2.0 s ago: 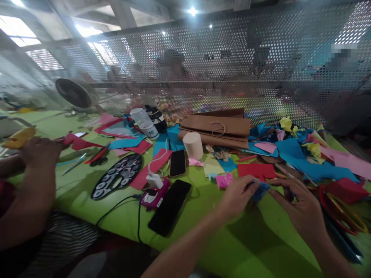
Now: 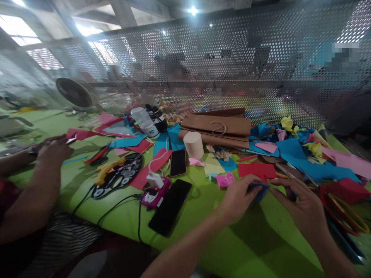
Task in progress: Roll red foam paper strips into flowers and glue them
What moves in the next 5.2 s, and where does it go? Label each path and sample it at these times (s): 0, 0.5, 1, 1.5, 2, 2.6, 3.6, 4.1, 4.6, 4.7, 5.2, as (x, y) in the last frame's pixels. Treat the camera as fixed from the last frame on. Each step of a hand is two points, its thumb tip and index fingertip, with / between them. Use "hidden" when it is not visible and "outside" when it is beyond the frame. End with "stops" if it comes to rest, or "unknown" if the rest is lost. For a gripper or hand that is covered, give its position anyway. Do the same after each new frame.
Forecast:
left hand: (260, 188)/(263, 185) (265, 190)/(264, 186) (263, 188)/(261, 188) (268, 199)/(264, 193) (265, 198)/(262, 195) (265, 200)/(263, 192) (266, 197)/(261, 191) (266, 198)/(263, 189) (266, 199)/(265, 187) (266, 199)/(265, 188) (267, 195)/(266, 191)
right hand: (271, 190)/(271, 184) (271, 190)/(273, 191) (268, 191)/(268, 190) (273, 190)/(271, 185) (270, 190)/(268, 186) (268, 192)/(266, 192) (270, 194)/(267, 187) (269, 193)/(267, 186) (271, 190)/(272, 191) stops

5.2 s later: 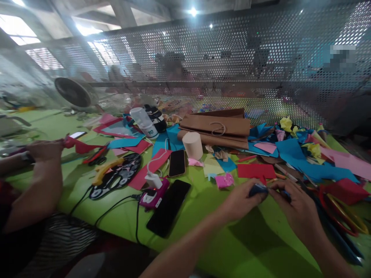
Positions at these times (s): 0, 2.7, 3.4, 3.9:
right hand: (271, 190)/(271, 189) (262, 202)/(263, 171) (245, 217)/(239, 181) (241, 200)/(237, 172)

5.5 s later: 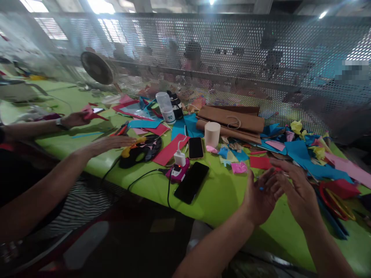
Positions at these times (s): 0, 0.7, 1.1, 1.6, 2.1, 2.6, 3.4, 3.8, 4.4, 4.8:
small blue paper piece: (261, 188) hidden hidden (308, 169) (302, 171) (300, 171) (300, 172) (299, 171) (297, 171) (300, 171)
red foam paper flower: hidden (267, 176) (270, 179) (282, 176) (278, 178) (281, 179) stops
left hand: (251, 170)/(274, 170) (274, 177)/(264, 172) (275, 187)/(264, 179) (281, 189)/(271, 176) (279, 194)/(276, 176) (286, 193)/(279, 175) (287, 194)/(280, 175) (286, 194)/(280, 175) (287, 195)/(282, 178) (288, 196)/(282, 178)

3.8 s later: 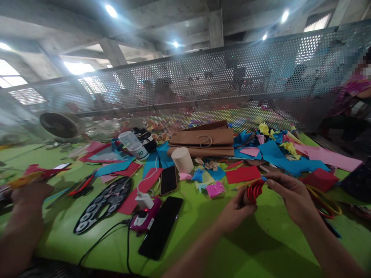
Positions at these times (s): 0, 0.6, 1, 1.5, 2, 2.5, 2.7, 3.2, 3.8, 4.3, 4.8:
left hand: (259, 209)/(255, 186) (260, 210)/(257, 188) (261, 212)/(257, 188) (263, 217)/(260, 192) (263, 217)/(261, 193) (259, 209)/(254, 188) (259, 209)/(255, 189) (259, 208)/(254, 188) (261, 208)/(255, 185) (262, 211)/(258, 190) (263, 212)/(258, 189)

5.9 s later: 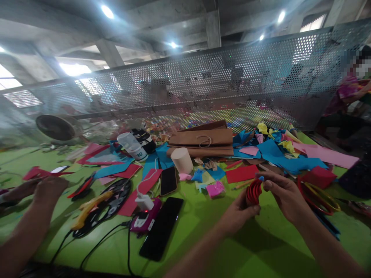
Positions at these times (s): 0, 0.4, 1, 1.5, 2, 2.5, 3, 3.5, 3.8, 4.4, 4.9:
red foam paper flower: (253, 192) (253, 193) (252, 193) (244, 187) (241, 188) (239, 186) (234, 185) (229, 186) (226, 187) (240, 185) (244, 181)
left hand: (263, 209)/(257, 186) (262, 208)/(255, 188) (263, 210)/(258, 190) (252, 199)/(242, 184) (249, 198)/(240, 185) (252, 183)/(252, 180) (241, 179)/(242, 180) (234, 180)/(235, 181) (225, 173)/(227, 182) (247, 190)/(237, 183) (249, 191)/(240, 193)
right hand: (263, 181)/(259, 176) (261, 182)/(260, 180) (262, 182)/(259, 179) (274, 172)/(264, 171) (274, 171)/(264, 174) (262, 182)/(253, 184) (257, 193)/(238, 185) (258, 209)/(236, 186) (255, 199)/(237, 182) (275, 170)/(267, 168) (268, 172)/(267, 168)

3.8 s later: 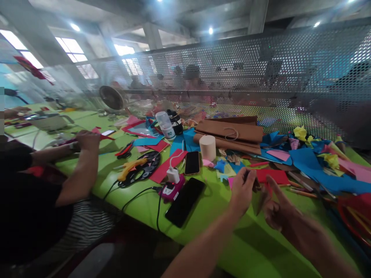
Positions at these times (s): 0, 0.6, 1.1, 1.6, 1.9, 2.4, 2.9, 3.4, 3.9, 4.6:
red foam paper flower: (254, 184) (266, 187) (273, 184) (285, 192) (286, 194) (285, 194) (284, 197) (284, 197) (283, 195) (282, 195)
left hand: (257, 170)/(255, 180) (273, 193)/(262, 183) (278, 195)/(266, 194) (294, 207)/(281, 198) (296, 211)/(282, 199) (296, 213)/(281, 195) (290, 216)/(277, 196) (282, 213)/(273, 194) (282, 211)/(271, 193) (277, 205)/(271, 192)
right hand: (291, 205)/(266, 183) (318, 182)/(306, 177) (308, 182)/(305, 177) (306, 185)/(303, 178) (305, 186)/(304, 180) (310, 185)/(306, 178) (307, 187)/(302, 182) (303, 185)/(299, 186) (306, 185)/(299, 183) (301, 185)/(300, 186)

